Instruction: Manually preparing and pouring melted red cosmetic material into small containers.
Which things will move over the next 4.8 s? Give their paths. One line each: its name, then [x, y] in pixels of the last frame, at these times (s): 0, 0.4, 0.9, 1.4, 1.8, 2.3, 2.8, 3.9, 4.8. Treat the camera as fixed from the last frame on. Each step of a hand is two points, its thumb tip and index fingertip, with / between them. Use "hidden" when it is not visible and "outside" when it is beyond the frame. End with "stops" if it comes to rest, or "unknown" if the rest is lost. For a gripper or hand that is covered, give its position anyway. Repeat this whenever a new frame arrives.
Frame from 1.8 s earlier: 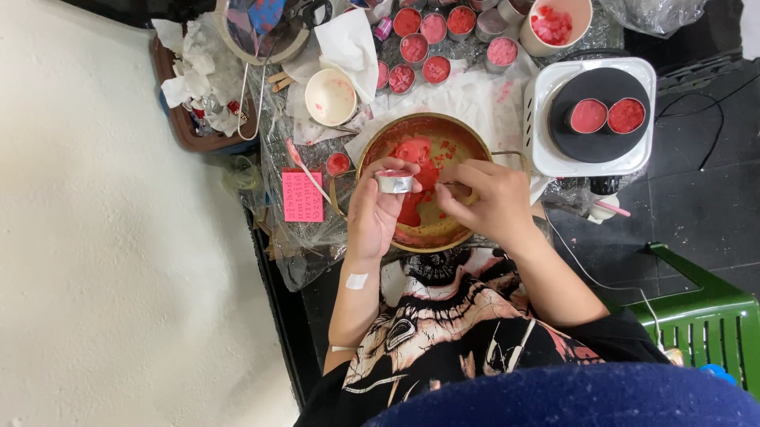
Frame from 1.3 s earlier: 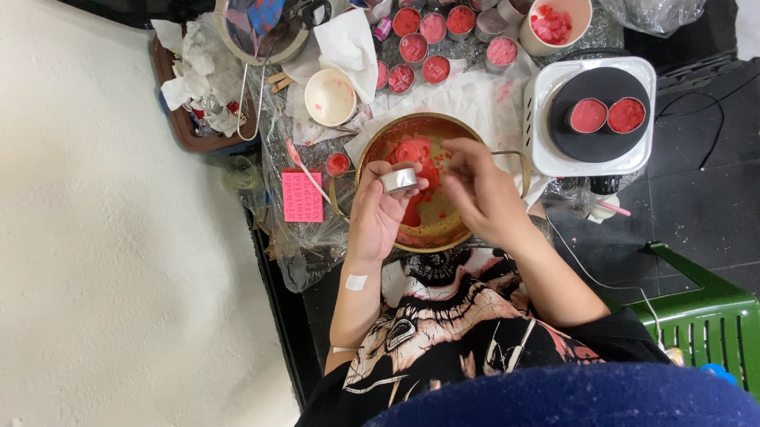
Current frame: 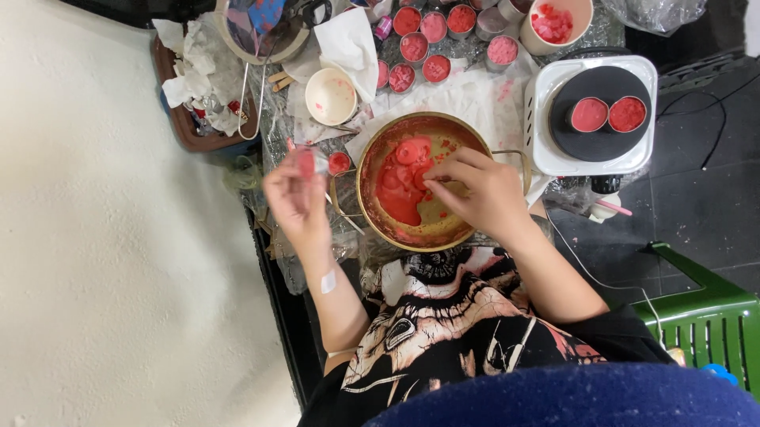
small metal tin of pink wax: [310, 164] [319, 162] [315, 161] [395, 187] [411, 196] [415, 202] [409, 210] [407, 189] [410, 196]
thin metal spatula with pink end: [430, 182] [435, 175] [424, 162] [424, 178] [426, 181] [426, 186] [422, 196] [455, 182] [421, 183]
left hand: [322, 174]/[299, 169] [331, 172]/[305, 146] [331, 169]/[294, 144] [404, 209]/[381, 170] [423, 216]/[399, 179] [421, 222]/[402, 186] [400, 227]/[404, 190] [399, 200]/[401, 164] [402, 209]/[403, 175]
right hand: [429, 184]/[434, 177] [428, 183]/[440, 176] [442, 176]/[428, 159] [447, 190]/[440, 177] [452, 190]/[439, 179] [460, 190]/[440, 183] [448, 198]/[437, 193] [452, 190]/[456, 181] [445, 193]/[431, 183]

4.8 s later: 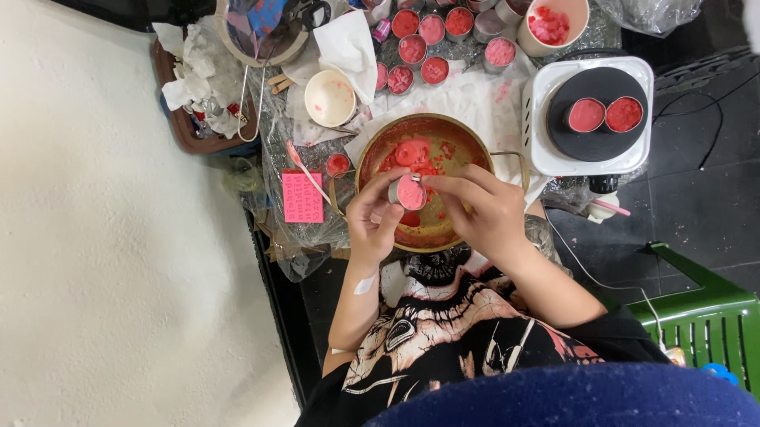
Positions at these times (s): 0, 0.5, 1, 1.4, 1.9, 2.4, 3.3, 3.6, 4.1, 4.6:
left hand: [400, 205]/[401, 171] [383, 200]/[398, 170] [400, 199]/[401, 170] [395, 202]/[405, 171] [381, 205]/[407, 176] [373, 194]/[399, 168] [396, 202]/[418, 180] [394, 202]/[420, 182] [390, 199]/[418, 178] [397, 197]/[423, 178]
right hand: [443, 189]/[429, 178] [446, 195]/[431, 181] [436, 188]/[425, 176] [439, 189]/[428, 178] [438, 193]/[429, 182] [460, 184]/[440, 159] [446, 195]/[434, 190] [447, 196]/[434, 192] [446, 195]/[439, 189] [442, 191]/[447, 190]

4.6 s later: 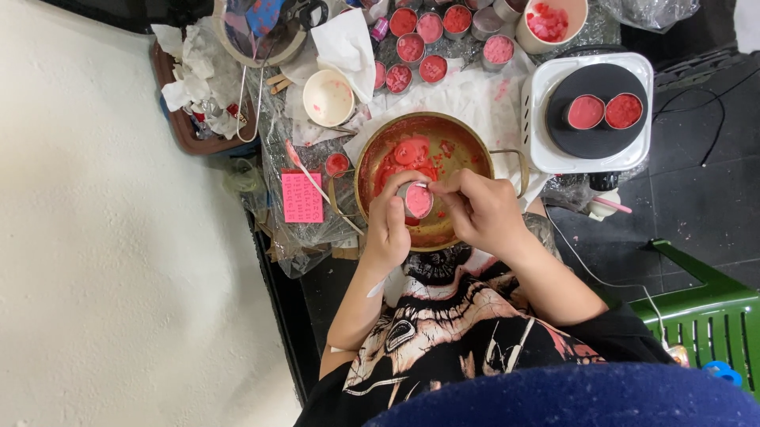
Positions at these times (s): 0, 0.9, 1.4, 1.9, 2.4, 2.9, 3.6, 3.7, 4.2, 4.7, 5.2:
small metal tin of pink wax: [417, 199] [409, 194] [398, 187] [408, 194] [413, 200] [411, 203] [407, 197] [405, 196] [403, 189] [407, 185] [419, 194]
thin metal spatula with pink end: [424, 185] [425, 182] [421, 165] [421, 181] [420, 186] [422, 190] [425, 189] [422, 186] [434, 166] [450, 177] [430, 182]
left hand: [395, 197]/[421, 177] [385, 178]/[419, 180] [368, 174]/[405, 171] [374, 186]/[417, 176] [390, 185]/[422, 183] [382, 180]/[422, 186] [379, 174]/[417, 182] [374, 173]/[414, 180] [373, 171]/[414, 169] [384, 172]/[423, 163] [406, 191]/[426, 175]
right hand: [440, 190]/[446, 188] [441, 187]/[444, 186] [457, 182]/[431, 161] [443, 193]/[433, 183] [441, 196]/[436, 194] [438, 192]/[435, 193] [442, 193]/[437, 187] [449, 196]/[436, 184] [469, 187]/[444, 165] [463, 184]/[457, 162] [446, 192]/[446, 181]

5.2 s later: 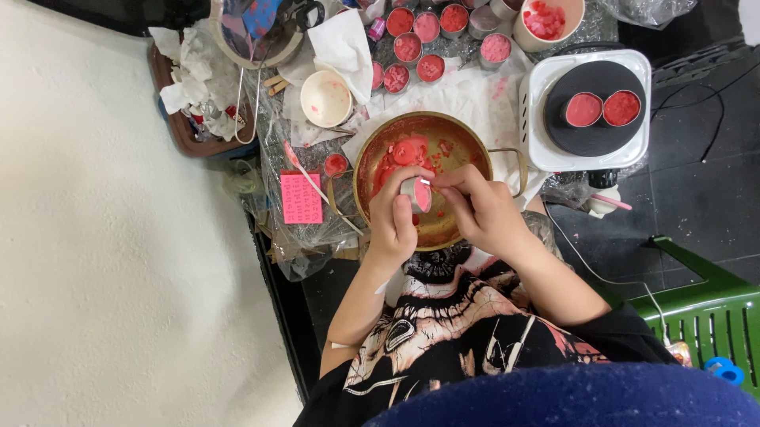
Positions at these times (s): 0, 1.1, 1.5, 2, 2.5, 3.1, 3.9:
small metal tin of pink wax: [418, 193] [317, 166] [313, 161] [327, 157] [320, 151] stops
thin metal spatula with pink end: [429, 181] [451, 160] [438, 173] [435, 178] [436, 180] [659, 123] [626, 111]
left hand: [405, 191]/[424, 174] [331, 174]/[303, 155] [324, 170]/[299, 151] [325, 162]/[313, 144] [407, 167]/[392, 156] [395, 161]/[378, 135] [399, 162]/[376, 134]
right hand: [445, 191]/[444, 180] [464, 171]/[465, 153] [452, 182]/[454, 172] [447, 185]/[448, 175] [451, 184]/[444, 174] [662, 102]/[619, 103] [616, 102]/[618, 106]

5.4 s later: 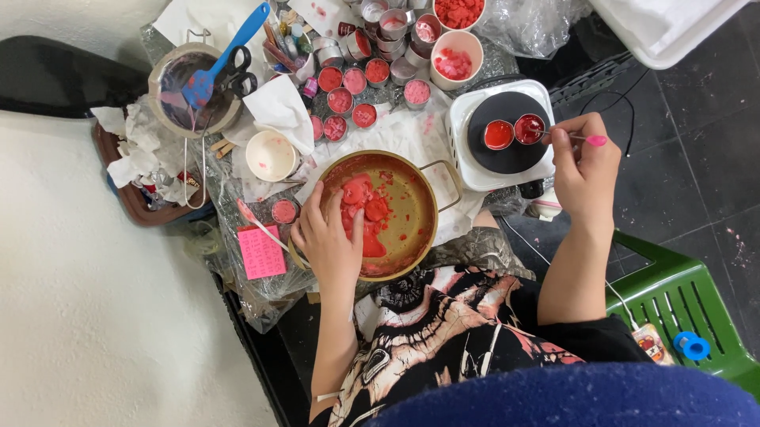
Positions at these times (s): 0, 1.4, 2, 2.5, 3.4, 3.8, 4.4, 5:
thin metal spatula with pink end: [570, 135] [569, 130] [569, 132] [540, 136] [579, 129] [567, 132] stops
right hand: [558, 129]/[557, 132] [555, 122]/[556, 127] [559, 122]/[558, 126] [530, 130]/[531, 131] [567, 123]/[566, 124] [558, 128]/[557, 128] stops

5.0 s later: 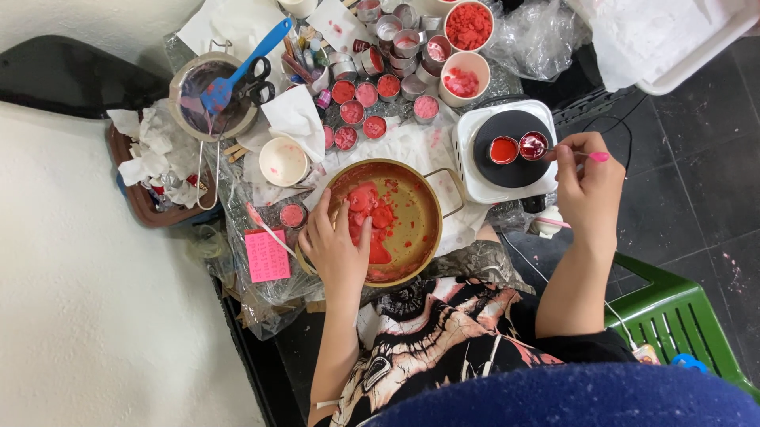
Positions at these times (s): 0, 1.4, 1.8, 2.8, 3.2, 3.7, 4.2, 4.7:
thin metal spatula with pink end: [572, 152] [579, 153] [563, 158] [541, 158] [551, 158] [576, 155] stops
right hand: [562, 146]/[561, 148] [572, 145]/[571, 147] [553, 150]/[552, 152] [535, 154]/[534, 155] [548, 152]/[545, 153] [568, 147]/[568, 149] stops

